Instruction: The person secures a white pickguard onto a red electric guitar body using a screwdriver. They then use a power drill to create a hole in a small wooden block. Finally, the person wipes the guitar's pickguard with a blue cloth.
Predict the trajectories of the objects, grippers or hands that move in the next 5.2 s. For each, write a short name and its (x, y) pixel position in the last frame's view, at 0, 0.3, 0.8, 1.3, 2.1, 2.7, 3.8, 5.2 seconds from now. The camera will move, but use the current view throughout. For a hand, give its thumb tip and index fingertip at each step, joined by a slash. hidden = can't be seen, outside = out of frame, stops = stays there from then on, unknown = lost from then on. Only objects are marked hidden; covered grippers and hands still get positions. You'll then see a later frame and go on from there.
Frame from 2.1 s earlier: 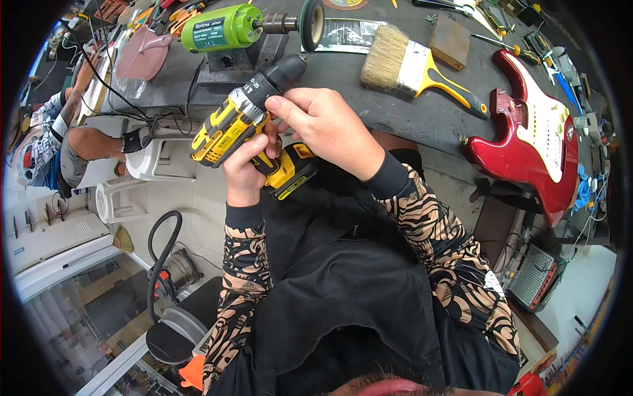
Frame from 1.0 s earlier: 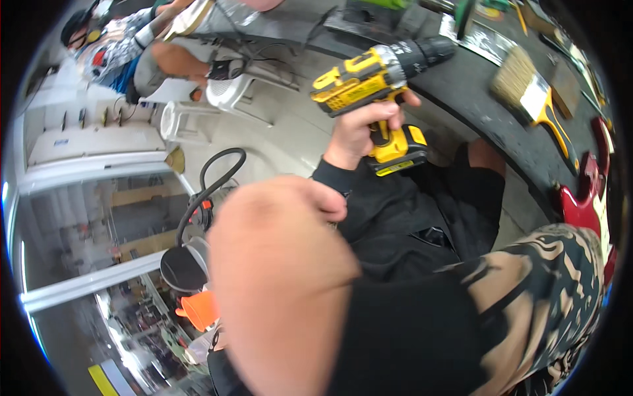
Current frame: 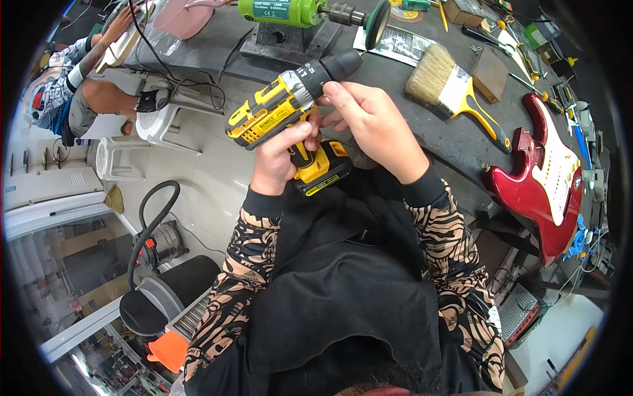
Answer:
yellow and black cordless drill: (289, 105) (288, 105) (288, 103) (287, 103) (288, 102) (288, 101) (291, 100) (314, 121)
left hand: (304, 127)/(313, 114) (302, 124)/(310, 119) (301, 123)/(310, 110) (301, 123)/(310, 108) (300, 121)/(309, 108) (300, 120)/(311, 104) (301, 119)/(313, 102) (331, 136)/(306, 94)
right hand: (328, 87)/(325, 107) (328, 86)/(323, 105) (328, 85)/(322, 103) (328, 84)/(321, 100) (328, 84)/(320, 100) (327, 83)/(320, 100) (330, 82)/(322, 98) (354, 98)/(340, 115)

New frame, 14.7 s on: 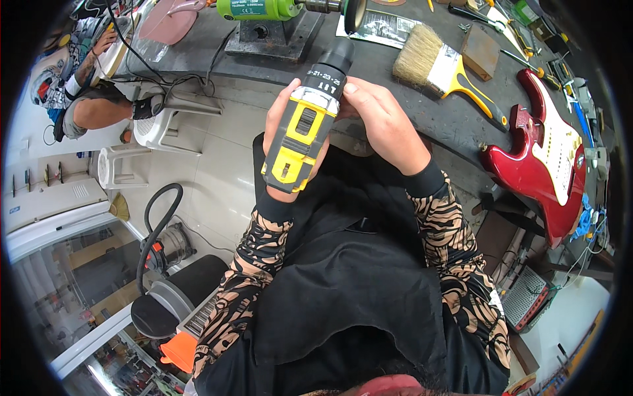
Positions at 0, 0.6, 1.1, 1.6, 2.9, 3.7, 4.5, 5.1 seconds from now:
yellow and black cordless drill: (308, 118) (320, 121) (320, 119) (320, 119) (314, 113) (308, 115) (310, 118) (314, 120)
left hand: (327, 124)/(295, 85) (331, 127)/(309, 93) (329, 126)/(308, 92) (331, 126)/(309, 93) (329, 121)/(298, 81) (328, 125)/(298, 84) stops

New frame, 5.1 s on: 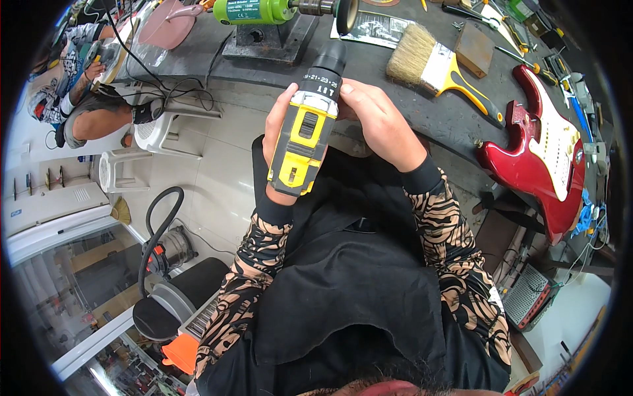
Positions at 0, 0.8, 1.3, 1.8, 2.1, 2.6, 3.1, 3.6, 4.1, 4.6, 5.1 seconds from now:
yellow and black cordless drill: (310, 121) (309, 119) (310, 121) (310, 122) (311, 122) (310, 120) (305, 118) (297, 112) (287, 106) stops
left hand: (325, 126)/(289, 88) (325, 125)/(291, 86) (326, 125)/(289, 87) (326, 125)/(289, 87) (327, 125)/(292, 88) (325, 125)/(291, 87) (324, 122)/(295, 87) (320, 121)/(291, 85) (308, 121)/(308, 106) (303, 119)/(307, 109) (302, 120)/(307, 110)
right hand: (347, 90)/(335, 101) (348, 88)/(335, 100) (346, 86)/(332, 103) (349, 88)/(335, 102) (349, 87)/(334, 101) (348, 87)/(333, 101) (346, 83)/(329, 101) (339, 83)/(321, 97) (326, 80)/(314, 94) (320, 78)/(311, 91) (317, 80)/(311, 92)

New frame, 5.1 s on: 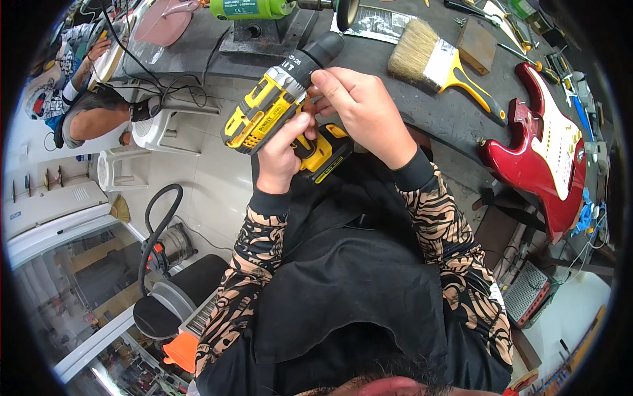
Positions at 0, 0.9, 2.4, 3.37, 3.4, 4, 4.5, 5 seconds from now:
yellow and black cordless drill: (282, 102) (282, 102) (290, 109) (294, 112) (294, 112) (205, 171) (181, 214) (181, 216)
left hand: (302, 116)/(307, 106) (301, 116)/(306, 100) (314, 122)/(292, 89) (319, 123)/(287, 85) (319, 123)/(287, 85) (219, 193)/(222, 146) (183, 234)/(197, 203) (188, 240)/(205, 209)
right hand: (317, 75)/(311, 88) (318, 75)/(315, 92) (331, 81)/(320, 97) (335, 81)/(324, 100) (336, 81)/(325, 100) (272, 75)/(275, 64) (259, 44)/(258, 32) (264, 35)/(264, 30)

